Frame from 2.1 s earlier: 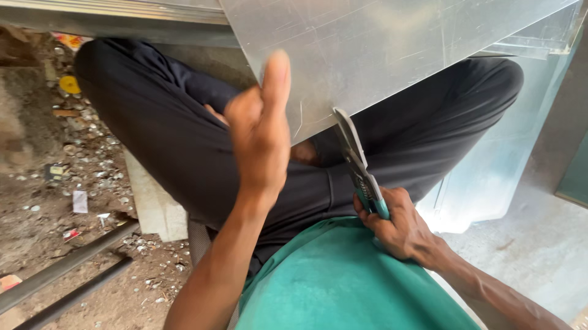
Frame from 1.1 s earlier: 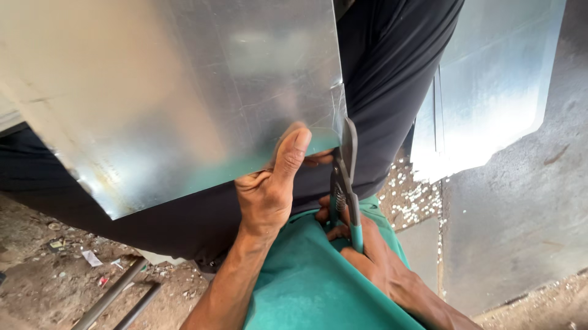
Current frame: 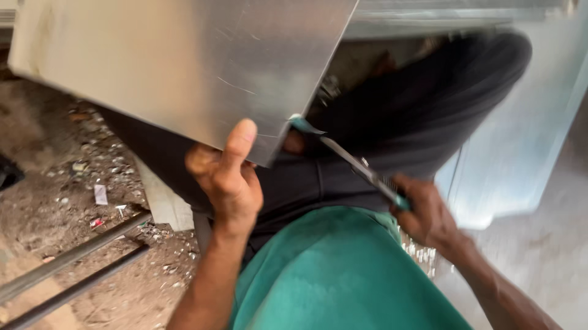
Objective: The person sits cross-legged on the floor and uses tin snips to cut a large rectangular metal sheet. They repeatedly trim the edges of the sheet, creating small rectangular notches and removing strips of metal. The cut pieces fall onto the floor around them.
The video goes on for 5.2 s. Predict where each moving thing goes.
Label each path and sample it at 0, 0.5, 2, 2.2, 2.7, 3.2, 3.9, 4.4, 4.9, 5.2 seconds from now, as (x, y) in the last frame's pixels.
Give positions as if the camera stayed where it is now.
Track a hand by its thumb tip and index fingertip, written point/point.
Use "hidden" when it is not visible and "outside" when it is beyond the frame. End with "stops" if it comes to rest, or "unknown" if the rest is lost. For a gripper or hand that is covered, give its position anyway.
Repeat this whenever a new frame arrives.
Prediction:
tin snips with green handles: (358, 167) (358, 155) (347, 160) (362, 168) (378, 177) (406, 173) (387, 185) (392, 191) (398, 188) (381, 219)
rectangular metal sheet: (188, 60) (208, 65) (259, 55) (231, 3) outside (313, 56) (319, 53) (311, 68) (323, 79) (364, 102)
left hand: (245, 123)/(254, 144) (237, 155)/(219, 123) (266, 151)/(261, 119) (284, 134)/(266, 114) (243, 127)/(238, 94) (356, 146)/(360, 137) (388, 138)/(395, 135) (385, 145)/(388, 136) (354, 143)/(358, 133) (288, 170)/(288, 159)
right hand: (403, 215)/(396, 210) (400, 207)/(362, 169) (370, 220)/(354, 206) (380, 222)/(371, 217) (384, 223)/(375, 219) (395, 241)/(377, 203) (383, 236)/(371, 227) (389, 244)/(378, 226) (394, 244)/(386, 239) (403, 275)/(378, 235)

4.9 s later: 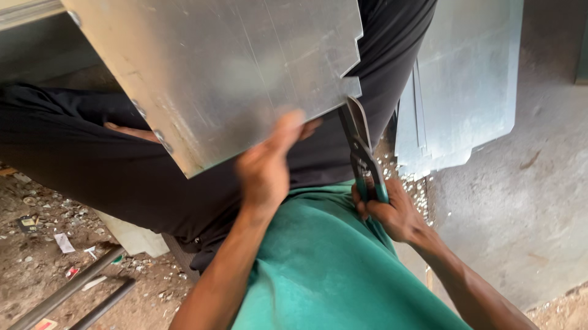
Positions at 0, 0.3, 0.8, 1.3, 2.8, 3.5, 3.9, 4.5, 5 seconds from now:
tin snips with green handles: (363, 154) (351, 191) (306, 174) (347, 163) (253, 148) (332, 130) (340, 128) (294, 135) (313, 133)
rectangular metal sheet: (225, 69) (267, 81) (278, 65) outside (101, 52) outside outside (175, 28) (173, 32)
left hand: (284, 126)/(288, 113) (215, 178)/(213, 166) (222, 176)/(187, 178) (159, 105)/(230, 154) (110, 192)/(87, 190) outside/(37, 176) (200, 71)/(235, 64) (149, 131)/(157, 118) (43, 66)/(112, 117)
right hand: (372, 213)/(364, 210) (384, 244)/(354, 208) (343, 214)/(340, 207) (367, 191)/(365, 176) (300, 186)/(289, 166) (371, 157)/(372, 160) (372, 172)/(362, 170) (346, 195)/(327, 179) (358, 171)/(349, 169)

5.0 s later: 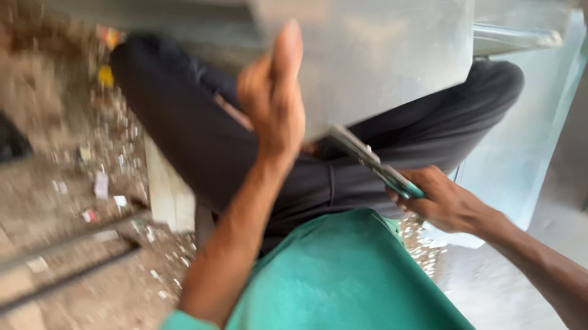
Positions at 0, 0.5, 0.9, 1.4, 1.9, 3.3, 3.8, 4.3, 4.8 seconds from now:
tin snips with green handles: (375, 163) (409, 171) (416, 166) (381, 184) (357, 172) (410, 171) (420, 167) (404, 177) (400, 163)
rectangular metal sheet: (372, 55) (346, 40) (337, 49) (321, 75) (324, 77) (378, 32) (400, 36) outside outside
left hand: (284, 42)/(278, 91) (431, 106)/(431, 102) (432, 104)/(431, 102) (314, 144)/(307, 128) (314, 145)/(297, 107) (437, 114)/(434, 111) (458, 115)/(456, 116) (377, 158)/(355, 157) (436, 139)/(424, 127)
right hand: (406, 204)/(396, 201) (400, 225)/(387, 202) (404, 218)/(394, 209) (415, 246)/(377, 205) (398, 227)/(362, 198) (400, 224)/(381, 193) (403, 215)/(391, 189) (430, 215)/(427, 212) (396, 207)/(388, 203)

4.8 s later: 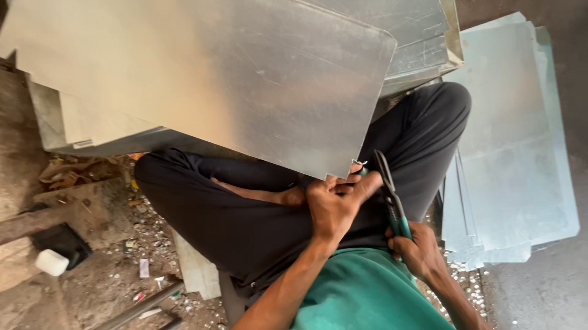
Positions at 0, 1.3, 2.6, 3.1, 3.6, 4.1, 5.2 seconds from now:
tin snips with green handles: (391, 197) (389, 201) (301, 207) (314, 205) (378, 185) (362, 194) (362, 177)
rectangular metal sheet: (207, 73) outside hidden hidden hidden hidden hidden
rectangular metal sheet: (409, 32) (409, 32) (285, 94) (296, 88) (232, 114) (243, 149) (250, 154)
left hand: (373, 175)/(364, 167) outside (217, 196)/(219, 189) (202, 161)/(217, 179) (270, 175)/(285, 172) (314, 160)/(318, 154) (317, 166)/(322, 162)
right hand: (396, 242)/(391, 239) (394, 229)/(399, 229) (323, 262)/(312, 248) (340, 256)/(333, 253) (389, 249)/(377, 233) (370, 250)/(350, 215) (362, 225)/(358, 223)

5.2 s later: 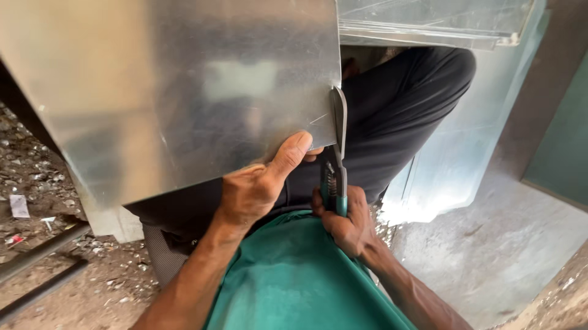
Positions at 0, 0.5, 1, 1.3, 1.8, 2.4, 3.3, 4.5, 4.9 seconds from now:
tin snips with green handles: (336, 158) (355, 172) (322, 162) (295, 168) (296, 157) (276, 196) (360, 190) (340, 185) (344, 198)
rectangular metal sheet: (184, 87) (166, 88) (194, 80) (198, 77) (218, 73) (214, 89) (143, 89) (189, 87) (193, 96)
left hand: (301, 149)/(307, 142) (209, 183)/(196, 185) (221, 202)/(217, 181) (160, 213)/(130, 173) (167, 215)/(128, 171) (188, 197)/(151, 164) (189, 190)/(205, 195) (320, 153)/(326, 141) (313, 157)/(316, 145)
right hand: (327, 214)/(321, 209) (361, 223)/(350, 217) (366, 210)/(330, 184) (339, 213)/(306, 190) (343, 185)/(330, 180) (294, 251)/(278, 217) (362, 248)/(345, 226) (344, 239)/(332, 225) (334, 241)/(332, 238)

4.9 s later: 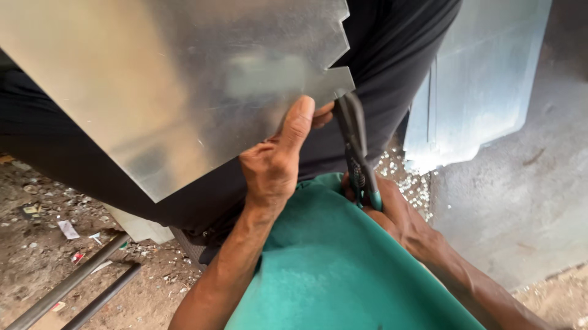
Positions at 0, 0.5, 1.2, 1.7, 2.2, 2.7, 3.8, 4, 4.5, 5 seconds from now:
tin snips with green handles: (358, 154) (360, 149) (322, 179) (347, 177) (356, 154) (276, 144) (339, 142) (366, 139) (304, 142) (304, 133)
rectangular metal sheet: (179, 78) (193, 83) (270, 98) (259, 53) outside (111, 41) outside outside (164, 48) (167, 68)
left hand: (306, 116)/(310, 100) (263, 144)/(268, 127) (231, 190)/(200, 188) (143, 49)/(194, 89) (94, 142)/(106, 121) (117, 188)/(110, 175) outside (72, 78)/(119, 91) (150, 145)/(164, 132) (93, 106)/(122, 121)
right hand: (353, 203)/(353, 200) (367, 205)/(362, 206) (368, 230)/(340, 197) (375, 206)/(369, 199) (381, 192)/(381, 193) (331, 175)/(302, 158) (376, 171)/(370, 168) (383, 181)/(380, 183) (346, 202)/(319, 183) (344, 166)/(334, 165)

